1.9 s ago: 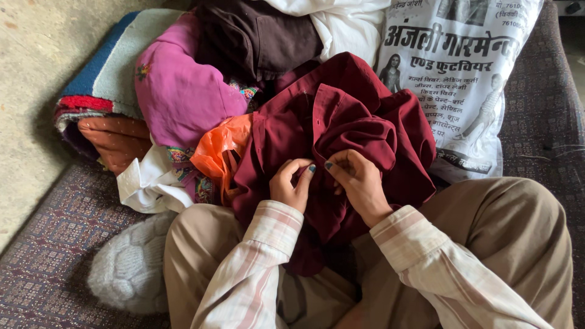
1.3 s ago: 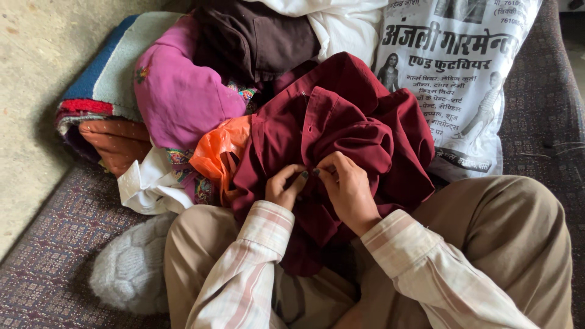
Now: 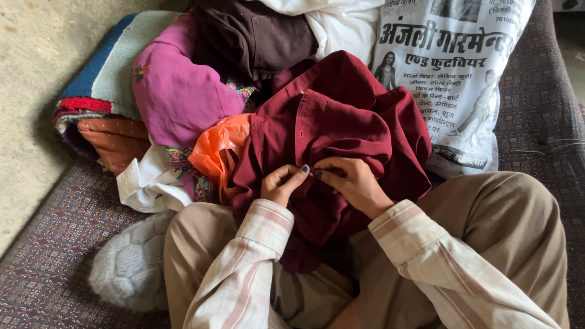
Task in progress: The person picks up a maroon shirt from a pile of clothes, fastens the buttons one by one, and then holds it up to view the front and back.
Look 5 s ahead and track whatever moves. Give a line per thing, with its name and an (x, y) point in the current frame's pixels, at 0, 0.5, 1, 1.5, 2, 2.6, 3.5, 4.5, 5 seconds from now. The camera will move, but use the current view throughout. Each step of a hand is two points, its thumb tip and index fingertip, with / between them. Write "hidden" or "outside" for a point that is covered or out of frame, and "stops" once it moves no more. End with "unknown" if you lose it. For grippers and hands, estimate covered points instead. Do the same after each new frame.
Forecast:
left hand: (305, 170)/(303, 179) (267, 152)/(270, 145) (328, 191)/(319, 163) (302, 170)/(311, 145) (277, 150)/(278, 126) (302, 165)/(294, 168) (304, 173)/(296, 182) (306, 174)/(301, 178) (303, 175)/(306, 186)
right hand: (321, 176)/(316, 166) (369, 131)/(370, 129) (343, 154)/(344, 123) (323, 165)/(329, 151) (324, 160)/(324, 155) (316, 177)/(314, 169) (316, 178)/(317, 170) (322, 172)/(318, 175) (316, 177)/(315, 175)

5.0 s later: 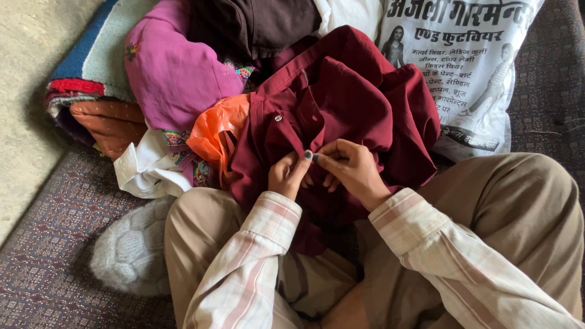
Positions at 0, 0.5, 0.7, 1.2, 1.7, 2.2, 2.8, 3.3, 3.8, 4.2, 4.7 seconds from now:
maroon button-up shirt: (332, 128) (332, 129) (329, 126) (323, 138) (328, 158) (334, 161) outside (324, 45) hidden (301, 42) (317, 136)
left hand: (308, 156)/(310, 167) (297, 154)/(302, 163) (287, 146)/(289, 159) (289, 148)/(250, 110) (286, 128)/(286, 128) (299, 102)/(294, 90) outside (188, 50)/(221, 40) unknown
right hand: (320, 158)/(320, 156) (315, 165)/(314, 158) (331, 153)/(329, 142) (395, 108)/(429, 67) (381, 175)/(367, 165) (381, 118)/(385, 94) outside (482, 64)/(448, 45) unknown

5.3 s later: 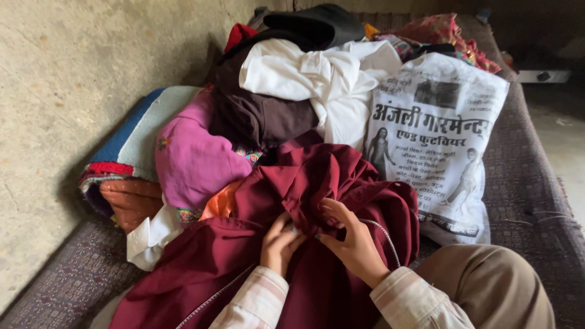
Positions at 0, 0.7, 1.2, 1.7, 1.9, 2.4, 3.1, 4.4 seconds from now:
maroon button-up shirt: (306, 242) (297, 256) (310, 274) (305, 267) (308, 270) (308, 272) stops
left hand: (291, 231)/(290, 214) (295, 201)/(287, 196) (312, 186)/(312, 180) (302, 225)/(288, 211) (297, 221)/(299, 213) (308, 235)/(305, 221) (308, 231)/(303, 227) (304, 230)/(296, 223)
right hand: (321, 239)/(326, 201) (334, 221)/(340, 211) (345, 187)/(343, 166) (319, 230)/(325, 220) stops

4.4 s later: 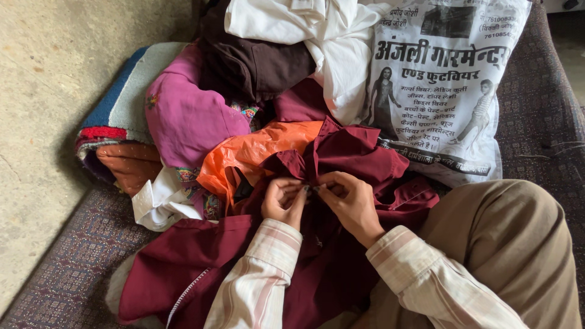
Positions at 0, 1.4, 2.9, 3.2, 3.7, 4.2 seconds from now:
right hand: (322, 191)/(321, 179) (319, 191)/(321, 179) (315, 196)/(322, 184) (314, 198)/(320, 186) (312, 200)/(318, 183) (313, 192)/(315, 183)

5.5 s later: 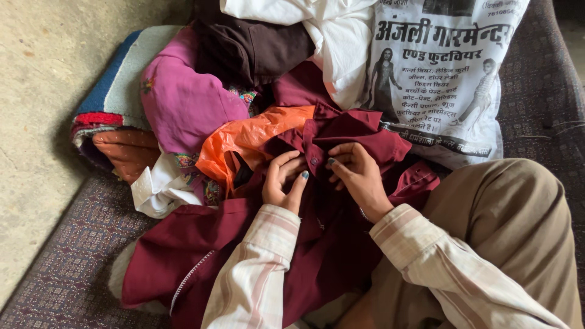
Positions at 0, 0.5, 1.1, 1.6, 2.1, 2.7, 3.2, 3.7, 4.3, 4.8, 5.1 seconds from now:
maroon button-up shirt: (313, 222) (308, 228) (313, 207) (328, 196) (322, 194) (322, 199) stops
left hand: (307, 175)/(295, 155) (298, 168)/(289, 162) (321, 134)/(309, 125) (323, 151)/(318, 145) (307, 165)/(311, 157) (319, 167)/(314, 164) (315, 168)/(312, 165) (318, 169)/(314, 168) stops
right hand: (332, 161)/(332, 153) (350, 146)/(350, 137) (360, 117)/(364, 107) (345, 153)/(352, 136) (330, 161)/(333, 154) (326, 176)/(327, 166) (328, 171)/(331, 164) (330, 172)/(330, 161) (332, 170)/(332, 159) (330, 168)/(329, 164) (329, 173)/(330, 168)

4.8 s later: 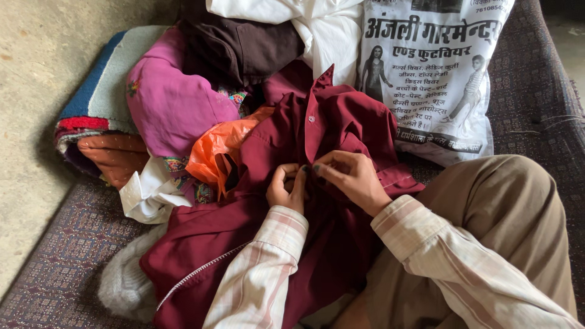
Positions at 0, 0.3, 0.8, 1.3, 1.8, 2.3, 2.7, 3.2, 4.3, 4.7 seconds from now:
left hand: (305, 168)/(302, 170) (306, 171)/(305, 173) (310, 171)/(309, 175) (305, 172)/(309, 174) (314, 175)/(316, 174) (316, 178)/(315, 173) (317, 177)/(316, 175) (306, 171)/(309, 163) (305, 139)/(305, 132) (313, 168)/(314, 162)
right hand: (320, 169)/(319, 165) (319, 174)/(320, 168) (319, 172)/(320, 163) (316, 180)/(315, 166) (319, 178)/(316, 165) (326, 176)/(315, 164) (327, 167)/(323, 157) (328, 163)/(324, 155) (342, 134)/(343, 119) (324, 163)/(325, 148)

